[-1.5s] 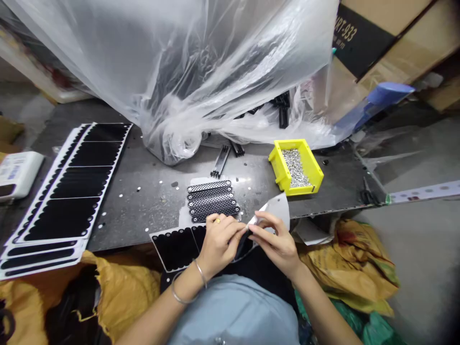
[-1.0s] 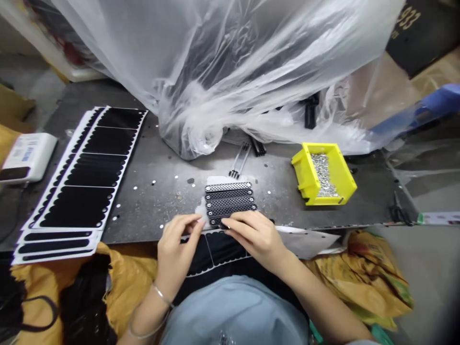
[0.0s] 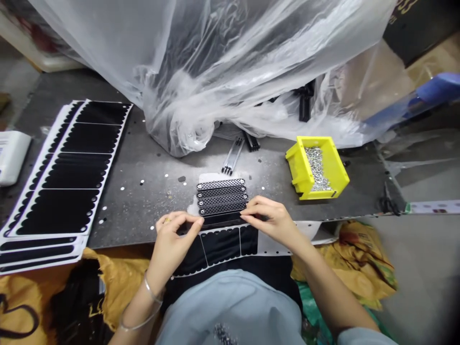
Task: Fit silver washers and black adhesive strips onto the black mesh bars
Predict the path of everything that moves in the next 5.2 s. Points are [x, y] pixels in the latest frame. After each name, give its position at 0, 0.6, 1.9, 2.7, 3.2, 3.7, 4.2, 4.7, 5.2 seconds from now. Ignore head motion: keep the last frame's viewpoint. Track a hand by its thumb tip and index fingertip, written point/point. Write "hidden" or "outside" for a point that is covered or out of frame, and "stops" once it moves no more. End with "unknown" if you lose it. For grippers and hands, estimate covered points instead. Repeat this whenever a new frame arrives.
white backing sheet of black adhesive strips: [248, 241] [247, 253] [240, 242] [251, 249] [244, 240] stops
black adhesive strip: hidden [259, 254] [222, 209] stops
black adhesive strip: hidden hidden hidden hidden [258, 253] [218, 204] [217, 204] [222, 202] [221, 201]
left hand: [201, 219]/[199, 224] [251, 238]/[256, 240] [199, 211]/[198, 217] [244, 234]/[248, 237] [233, 227]/[238, 234] [192, 203]/[196, 204] [195, 200]/[198, 206] [197, 202]/[197, 209] [223, 226]/[228, 215]
right hand: [242, 217]/[238, 216] [269, 243]/[262, 231] [241, 205]/[238, 206] [268, 231]/[260, 223] [265, 261]/[271, 251] [206, 207]/[201, 205] [208, 208]/[203, 207] [239, 198]/[237, 198] [264, 228]/[260, 222]

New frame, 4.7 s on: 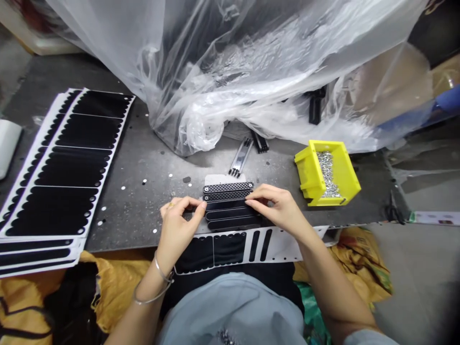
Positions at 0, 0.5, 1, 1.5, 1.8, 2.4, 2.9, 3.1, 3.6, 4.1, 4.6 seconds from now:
white backing sheet of black adhesive strips: [249, 246] [251, 247] [252, 248] [252, 250] [252, 250] [252, 250] [258, 248] [268, 244] [255, 251] stops
black adhesive strip: hidden hidden [260, 265] [220, 198] [219, 199] [227, 196] stops
black adhesive strip: hidden hidden hidden hidden hidden hidden hidden hidden [286, 242] [217, 190] [225, 189]
left hand: [204, 205]/[203, 212] [233, 234]/[238, 222] [230, 233]/[235, 240] [196, 199]/[198, 199] [202, 198]/[205, 200] [203, 198]/[204, 202] [220, 225]/[223, 217] [243, 246]/[251, 238] [229, 246]/[237, 241] [199, 188]/[206, 189] [203, 187]/[203, 193]
right hand: [249, 203]/[246, 203] [274, 235]/[270, 229] [273, 282]/[274, 273] [217, 202]/[203, 191] [213, 203]/[210, 203] [249, 193]/[247, 195] [270, 228]/[269, 223] [295, 235]/[287, 234] [287, 254]/[294, 239] [212, 192]/[208, 195] [250, 185]/[245, 187]

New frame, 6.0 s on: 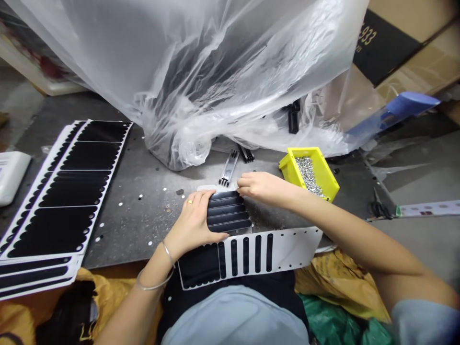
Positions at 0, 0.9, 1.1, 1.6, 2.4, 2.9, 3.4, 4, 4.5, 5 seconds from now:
left hand: [223, 233]/[218, 193] [224, 233]/[220, 194] [224, 233]/[219, 194] [224, 233]/[221, 194] [239, 193]/[239, 195] [239, 194]/[236, 199] [241, 194]/[242, 198] [234, 232]/[230, 189] [232, 230]/[230, 189] [231, 236]/[217, 192]
right hand: [240, 194]/[245, 196] [236, 192]/[234, 195] [237, 193]/[233, 196] [236, 193]/[235, 192] [254, 189]/[243, 186] [252, 190]/[243, 190] [238, 193]/[237, 190] [239, 190]/[244, 194] [247, 189]/[251, 184] [216, 251]/[209, 194]

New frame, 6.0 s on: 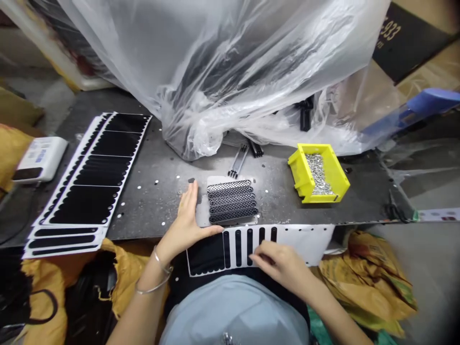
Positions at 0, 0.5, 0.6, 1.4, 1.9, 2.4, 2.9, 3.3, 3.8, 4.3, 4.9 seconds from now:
stack of black mesh bars: [232, 201] [225, 201] [238, 194] [246, 189] [232, 200] stops
black adhesive strip: [273, 236] [273, 236] [273, 236] [273, 236] [273, 236] [273, 236] [273, 236] [294, 242] [234, 216] [228, 222] [229, 219]
left hand: [221, 228]/[195, 180] [195, 227]/[156, 188] [201, 227]/[164, 186] [224, 252]/[238, 254] [223, 301]/[247, 312] [226, 278]/[242, 286] [260, 240]/[267, 227] [257, 230]/[261, 228] [231, 227]/[213, 179] [207, 215]/[208, 220] [209, 215]/[205, 222]
right hand: [253, 256]/[253, 259] [230, 223]/[218, 180] [231, 223]/[224, 175] [242, 214]/[243, 170] [244, 233]/[237, 226] [280, 244]/[272, 246] [279, 235]/[267, 230] [301, 248]/[302, 248] [233, 218]/[228, 214] [216, 222]/[211, 221] [247, 213]/[244, 215]

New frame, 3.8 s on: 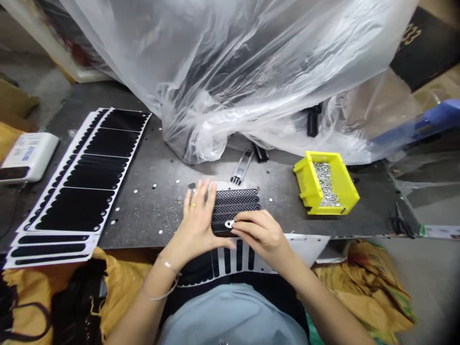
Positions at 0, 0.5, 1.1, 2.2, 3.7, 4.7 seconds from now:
black adhesive strip: [237, 225] [228, 230] [231, 227] [238, 227] [229, 233] [229, 233]
black adhesive strip: hidden hidden hidden hidden [241, 222] [229, 226]
left hand: [233, 239]/[216, 186] [209, 225]/[210, 230] [211, 225]/[207, 231] [218, 225]/[211, 233] [213, 226]/[215, 225] [202, 221]/[207, 219]
right hand: [238, 231]/[232, 227] [218, 234]/[214, 232] [252, 225]/[248, 227] [258, 222]/[259, 223] [236, 224]/[226, 213] [228, 226]/[221, 226]

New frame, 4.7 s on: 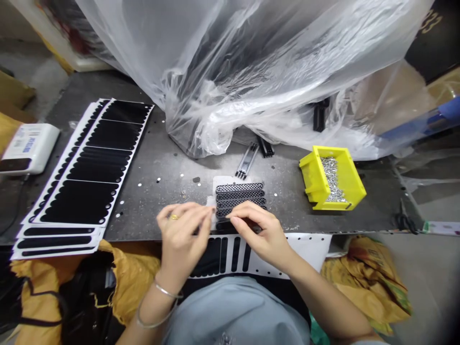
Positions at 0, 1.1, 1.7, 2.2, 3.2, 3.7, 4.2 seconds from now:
white backing sheet of black adhesive strips: [254, 257] [254, 257] [254, 257] [264, 255] [262, 248] stops
black adhesive strip: [247, 257] [247, 257] [247, 257] [247, 257] [238, 209] [233, 205] [238, 205]
left hand: [208, 215]/[212, 213] [214, 211]/[216, 216] [215, 210]/[213, 218] [253, 248]/[259, 235] [225, 221]/[229, 215] [216, 203]/[215, 210] [216, 203]/[213, 211]
right hand: [235, 219]/[227, 220] [226, 218]/[221, 218] [259, 209]/[255, 210] [290, 244]/[282, 244] [239, 205]/[233, 202] [224, 207]/[221, 210] [261, 201]/[257, 202]

